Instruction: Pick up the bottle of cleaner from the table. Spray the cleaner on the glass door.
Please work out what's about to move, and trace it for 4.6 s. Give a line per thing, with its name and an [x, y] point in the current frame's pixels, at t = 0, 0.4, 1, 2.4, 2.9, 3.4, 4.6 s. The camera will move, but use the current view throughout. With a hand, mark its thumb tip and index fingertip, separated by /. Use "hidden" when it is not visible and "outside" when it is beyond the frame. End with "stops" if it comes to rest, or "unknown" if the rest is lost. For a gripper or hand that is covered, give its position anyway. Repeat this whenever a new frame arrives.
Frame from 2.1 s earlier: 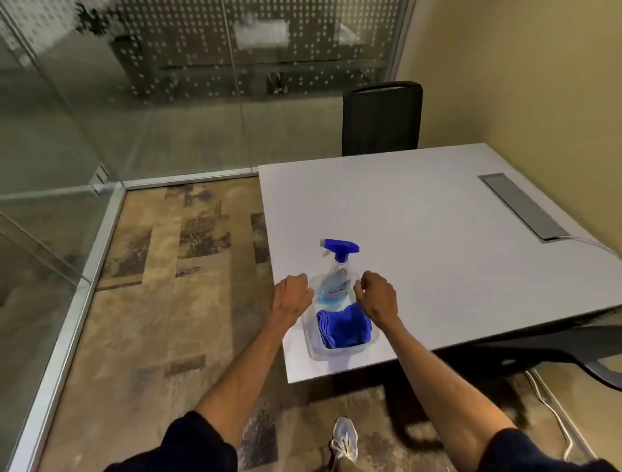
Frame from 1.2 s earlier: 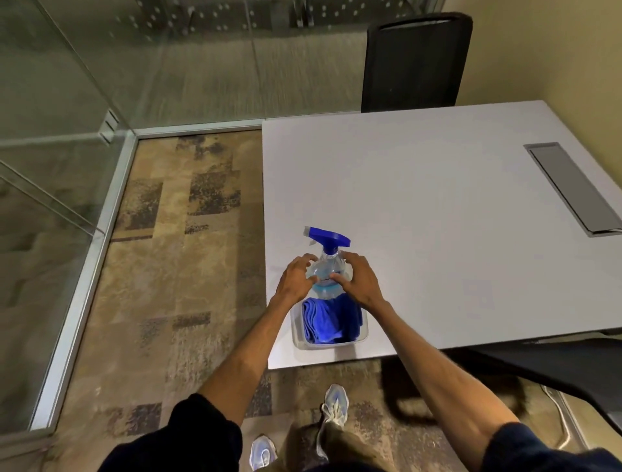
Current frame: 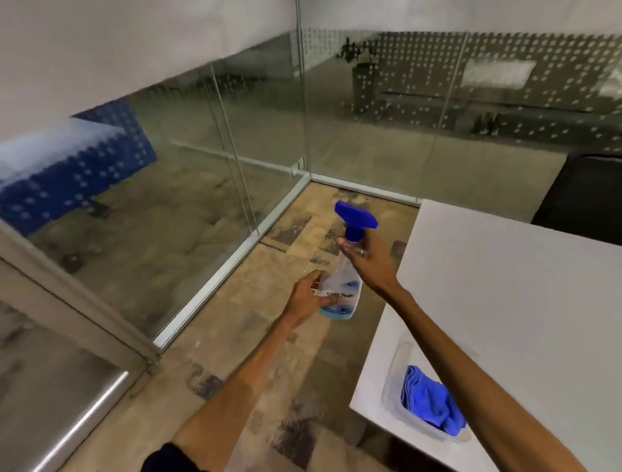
clear spray bottle with blue trigger: [346, 267] [186, 269] outside hidden hidden hidden hidden
left hand: [340, 299]/[330, 279] [208, 306]/[186, 284] outside unknown
right hand: [338, 240]/[344, 236] [155, 248]/[172, 244] outside unknown

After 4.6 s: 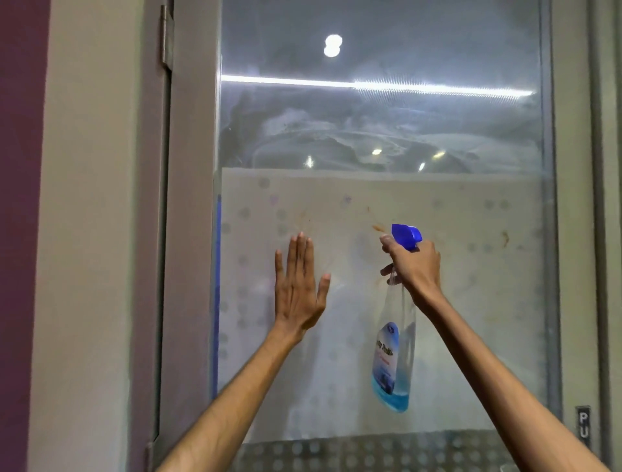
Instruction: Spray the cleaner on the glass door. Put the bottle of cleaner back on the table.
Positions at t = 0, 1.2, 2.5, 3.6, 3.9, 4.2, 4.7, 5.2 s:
clear spray bottle with blue trigger: [398, 321] [469, 291] [572, 414] hidden hidden hidden hidden hidden
left hand: [324, 273]/[305, 241] [374, 270]/[350, 242] [463, 347]/[458, 352] unknown
right hand: [385, 236]/[387, 255] [466, 224]/[480, 241] [537, 317]/[539, 331] outside unknown

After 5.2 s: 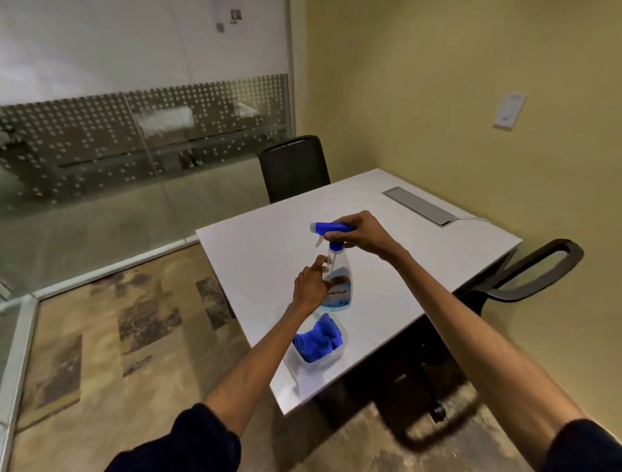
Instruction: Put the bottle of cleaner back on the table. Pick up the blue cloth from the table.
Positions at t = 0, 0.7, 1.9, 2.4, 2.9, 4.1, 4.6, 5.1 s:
clear spray bottle with blue trigger: [336, 271] [343, 280] [343, 283] [343, 283] [343, 283] [343, 283] [343, 283] hidden
blue cloth: [319, 340] [319, 340] [319, 340] [319, 341] [315, 330] [216, 419] outside outside
left hand: [339, 277]/[326, 265] [351, 272]/[337, 267] [311, 287]/[306, 290] [305, 335]/[294, 331] [299, 326]/[295, 324] [190, 436]/[193, 438] outside unknown
right hand: [328, 235]/[331, 229] [340, 247]/[340, 244] [326, 253]/[332, 254] [320, 327]/[314, 316] [315, 318]/[313, 316] [224, 391]/[198, 373] outside outside

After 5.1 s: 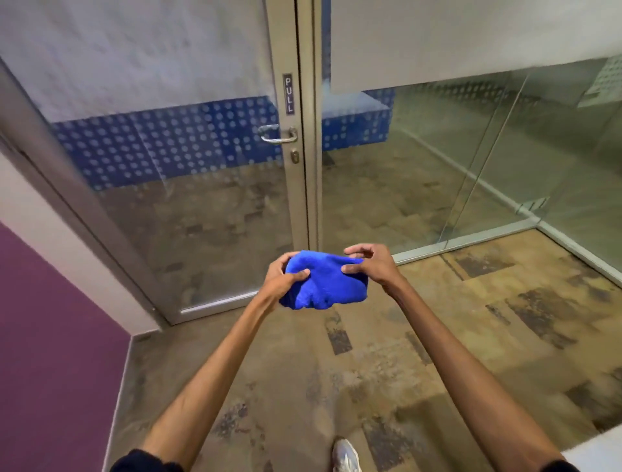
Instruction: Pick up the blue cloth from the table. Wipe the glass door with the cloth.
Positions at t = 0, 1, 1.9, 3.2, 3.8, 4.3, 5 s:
blue cloth: [325, 280] [251, 191] [128, 105] outside outside outside outside
left hand: [307, 275]/[305, 259] [221, 171]/[212, 175] [76, 81]/[47, 46] outside outside outside outside
right hand: [345, 273]/[347, 256] [268, 161]/[262, 143] [148, 67]/[150, 62] outside outside outside outside

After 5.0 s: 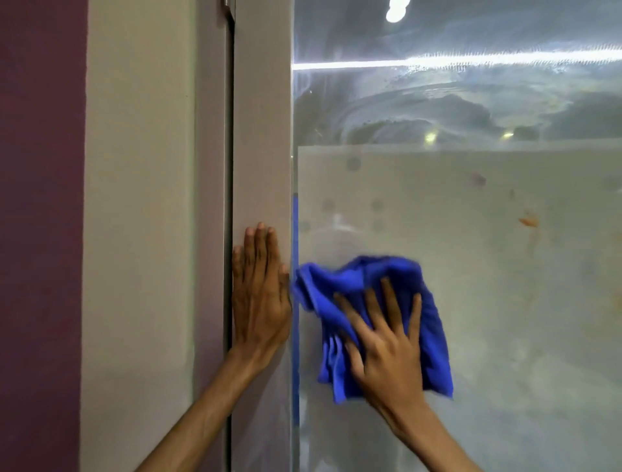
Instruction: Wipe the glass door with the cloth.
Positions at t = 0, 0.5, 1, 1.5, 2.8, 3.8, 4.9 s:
blue cloth: [377, 327] [377, 221] [414, 398] [425, 385] [552, 267] [527, 275] [602, 232]
left hand: [279, 265]/[265, 232] [276, 281]/[264, 248] [276, 352]/[266, 315] [331, 313]/[319, 276] [395, 258]/[380, 222] [405, 270]/[390, 232] [484, 303]/[476, 262]
right hand: [348, 334]/[343, 292] [343, 221]/[350, 187] [386, 397]/[386, 351] [403, 389]/[403, 346] [531, 270]/[513, 231] [499, 280]/[488, 241] [577, 242]/[574, 199]

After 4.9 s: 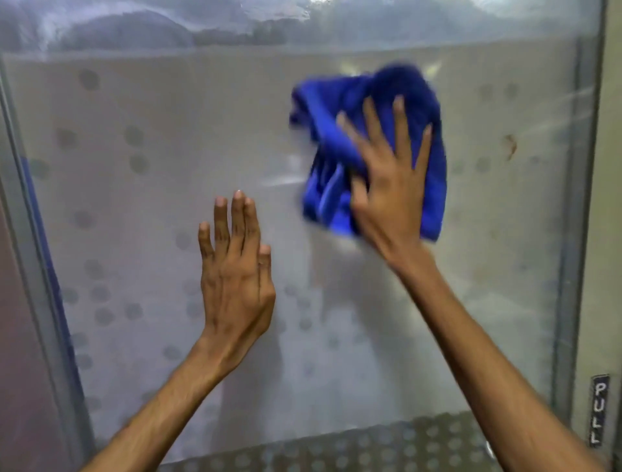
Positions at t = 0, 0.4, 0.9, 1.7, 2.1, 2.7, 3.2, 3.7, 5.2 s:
blue cloth: [374, 153] [420, 122] [367, 268] [486, 199] [464, 252] [500, 71] [528, 231] [561, 289] [562, 175]
left hand: [257, 244]/[241, 197] [219, 212]/[194, 166] [210, 229]/[183, 185] [326, 225]/[305, 180] [370, 215]/[355, 171] [377, 212]/[365, 167] [391, 240]/[374, 197] [476, 255]/[459, 215] [416, 251]/[396, 212]
right hand: [352, 166]/[347, 116] [404, 125]/[415, 71] [352, 278]/[336, 236] [487, 212]/[485, 160] [454, 265]/[451, 218] [487, 56]/[490, 12] [527, 240]/[526, 189] [544, 302]/[586, 255] [541, 171]/[553, 135]

